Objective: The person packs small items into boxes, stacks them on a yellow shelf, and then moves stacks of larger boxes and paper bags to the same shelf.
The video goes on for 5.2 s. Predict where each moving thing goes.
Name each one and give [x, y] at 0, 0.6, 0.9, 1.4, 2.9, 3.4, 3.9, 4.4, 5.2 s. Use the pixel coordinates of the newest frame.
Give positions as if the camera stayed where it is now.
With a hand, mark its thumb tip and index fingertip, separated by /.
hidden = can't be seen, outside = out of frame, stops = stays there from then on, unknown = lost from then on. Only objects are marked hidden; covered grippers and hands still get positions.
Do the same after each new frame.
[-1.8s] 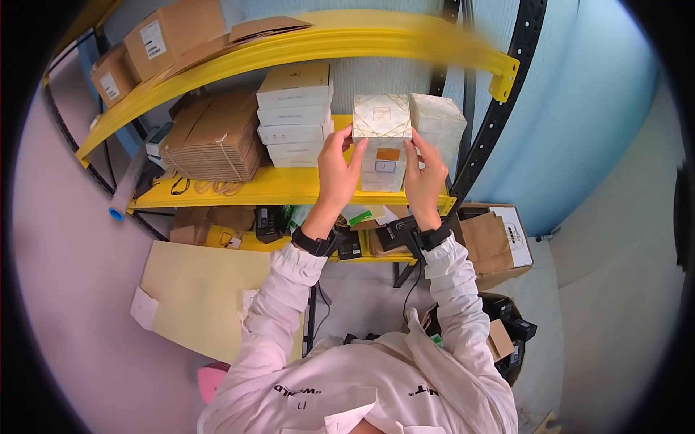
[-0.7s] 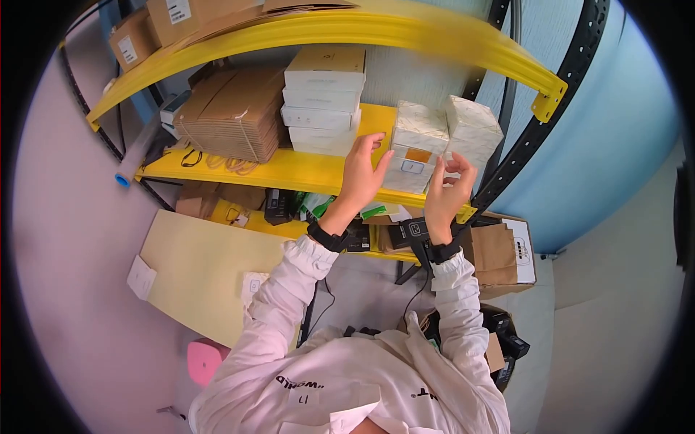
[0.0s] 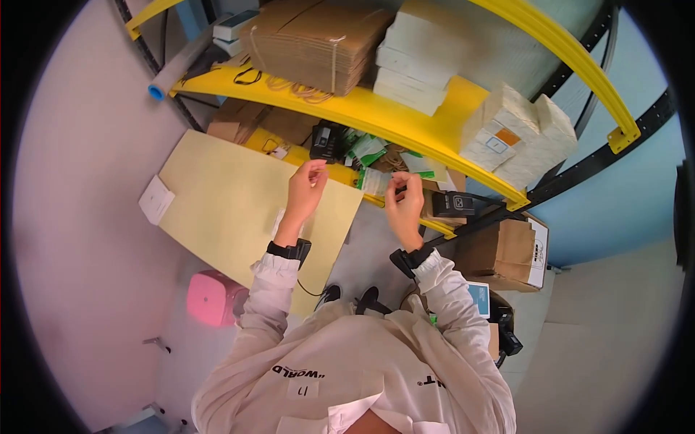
small white box with blue 0 label: [279, 222] [291, 224] [292, 223] [293, 226] [469, 130] [532, 101] [535, 95] [527, 100] [527, 99]
left hand: [325, 172]/[324, 163] [278, 231]/[270, 224] [281, 233]/[276, 227] [279, 234]/[276, 230] [440, 145]/[436, 129] [514, 115]/[505, 99] [528, 103]/[517, 89] [523, 104]/[511, 88] [477, 161]/[470, 129]
right hand: [391, 185]/[395, 178] [307, 245]/[310, 237] [301, 248]/[299, 236] [301, 251]/[298, 236] [480, 177]/[501, 162] [551, 149]/[560, 139] [553, 132]/[557, 125] [548, 132]/[550, 129] [512, 179]/[537, 183]

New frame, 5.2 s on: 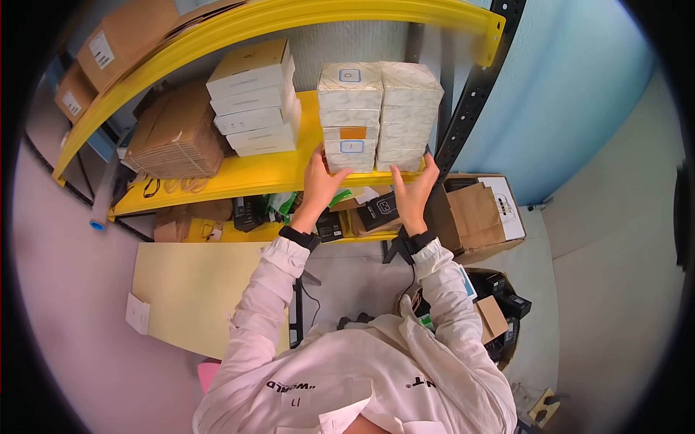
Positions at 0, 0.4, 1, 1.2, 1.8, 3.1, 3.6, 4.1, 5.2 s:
left hand: [349, 170]/[327, 144] [348, 165]/[331, 147] [349, 167]/[329, 134] [348, 169]/[331, 126] [350, 168]/[333, 126] [347, 166]/[337, 143] [348, 168]/[337, 141] [332, 175]/[316, 156] [258, 301]/[264, 302]
right hand: [395, 167]/[427, 154] [389, 165]/[423, 148] [383, 167]/[428, 147] [380, 168]/[429, 146] [378, 165]/[432, 146] [377, 167]/[427, 147] [379, 168]/[426, 147] [387, 173]/[425, 154] [342, 244]/[339, 239]

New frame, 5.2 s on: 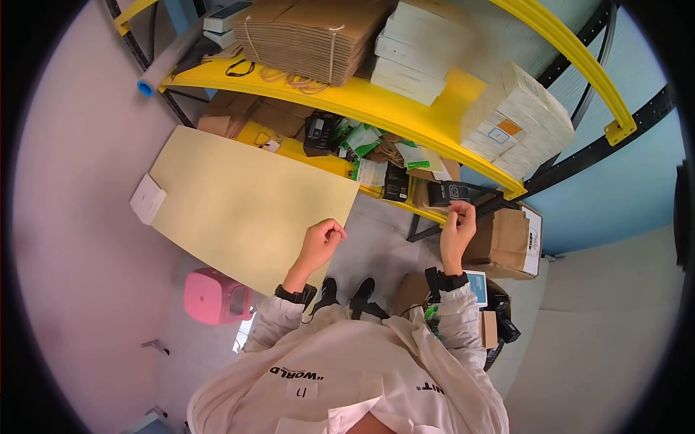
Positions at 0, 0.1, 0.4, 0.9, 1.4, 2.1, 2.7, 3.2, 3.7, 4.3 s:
left hand: [336, 233]/[341, 236] [332, 236]/[337, 239] [320, 250]/[324, 255] [321, 276]/[327, 283] [321, 287]/[328, 293] [273, 262]/[280, 269] [352, 229]/[359, 235] [393, 195]/[399, 196] [391, 125]/[389, 113] [371, 67]/[365, 70]
right hand: [454, 211]/[454, 206] [449, 215]/[446, 211] [422, 233]/[412, 235] [409, 255]/[400, 260] [407, 262]/[397, 266] [369, 238]/[358, 241] [427, 204]/[418, 208] [439, 193]/[432, 195] [445, 162]/[437, 164] [440, 107]/[452, 100]

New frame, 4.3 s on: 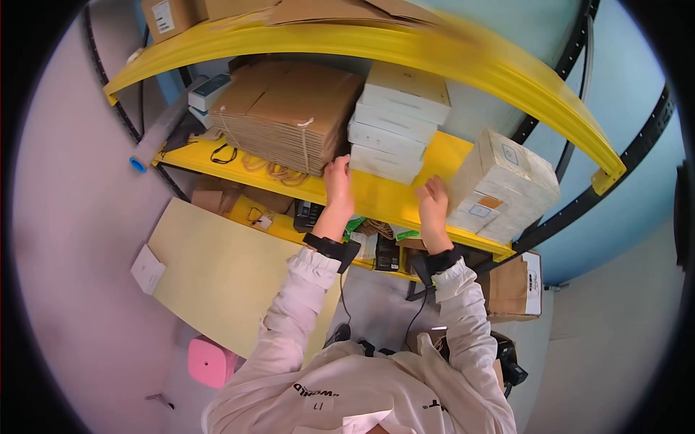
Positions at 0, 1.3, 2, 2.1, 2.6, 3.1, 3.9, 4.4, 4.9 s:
left hand: [345, 157]/[341, 159] [280, 171]/[290, 169] [266, 146]/[293, 153] [266, 144]/[287, 151] [265, 134]/[274, 140] [250, 135]/[262, 154] [259, 142]/[268, 151] [273, 153]/[283, 166] [274, 157]/[284, 165]
right hand: [419, 189]/[431, 176] [330, 143]/[339, 149] [318, 120]/[323, 132] [317, 123]/[324, 132] [313, 126]/[325, 129] [306, 129]/[323, 133] [305, 125]/[324, 131] [306, 128]/[322, 140] [306, 129]/[313, 139]

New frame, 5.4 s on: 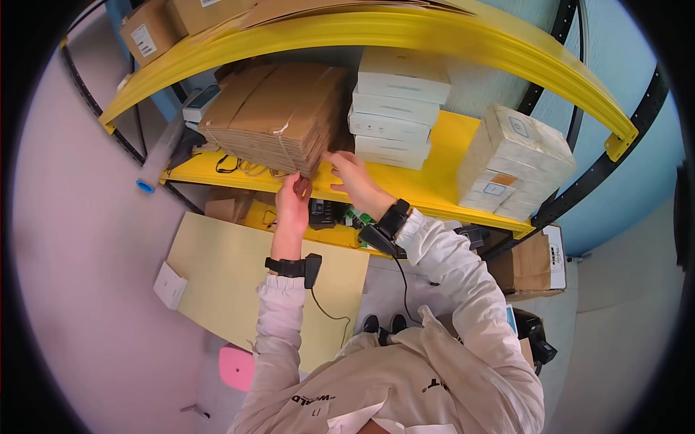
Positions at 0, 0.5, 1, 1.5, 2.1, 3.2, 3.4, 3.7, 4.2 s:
left hand: [293, 173]/[298, 172] [341, 165]/[340, 154] [365, 155]/[366, 142] [365, 161]/[362, 149] [370, 179]/[368, 162] [367, 175]/[365, 159] [361, 171]/[356, 154] [367, 169]/[358, 147] [356, 134]/[331, 116]
right hand: [326, 152]/[335, 154] [417, 163]/[435, 158] [413, 166]/[416, 150] [409, 175]/[417, 161] [418, 189]/[428, 171] [412, 186]/[420, 163] [410, 188]/[421, 166] [409, 188]/[418, 162] [426, 156]/[446, 132]

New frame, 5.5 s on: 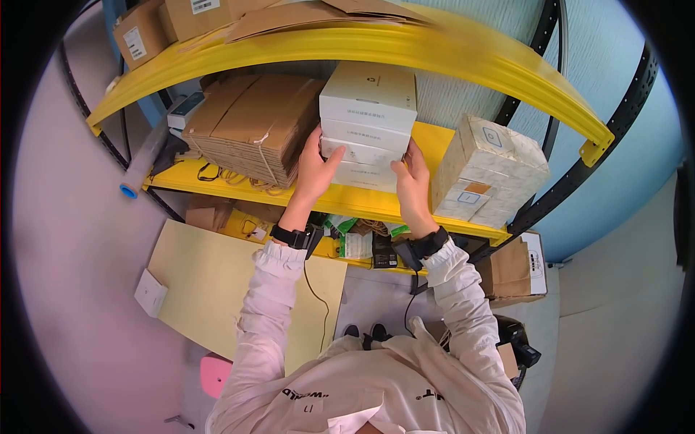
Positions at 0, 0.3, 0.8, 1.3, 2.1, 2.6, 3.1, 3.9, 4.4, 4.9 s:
stack of larger white boxes: [367, 127] [369, 127] [372, 127] [371, 128] [371, 126] [370, 125] [367, 121] [380, 119] [384, 114] [384, 112]
left hand: [342, 147]/[324, 124] [345, 150]/[328, 130] [345, 163]/[327, 135] [340, 171]/[331, 149] [336, 175]/[334, 165] [336, 173]/[334, 165] [336, 168]/[332, 161] [354, 154]/[337, 130] [357, 149]/[341, 124] [354, 158]/[341, 141]
right hand: [394, 163]/[405, 138] [395, 163]/[405, 135] [394, 171]/[411, 148] [390, 183]/[400, 162] [388, 187]/[393, 164] [385, 185]/[394, 166] [381, 179]/[398, 162] [392, 158]/[413, 136] [395, 151]/[414, 128] [393, 167]/[406, 157]

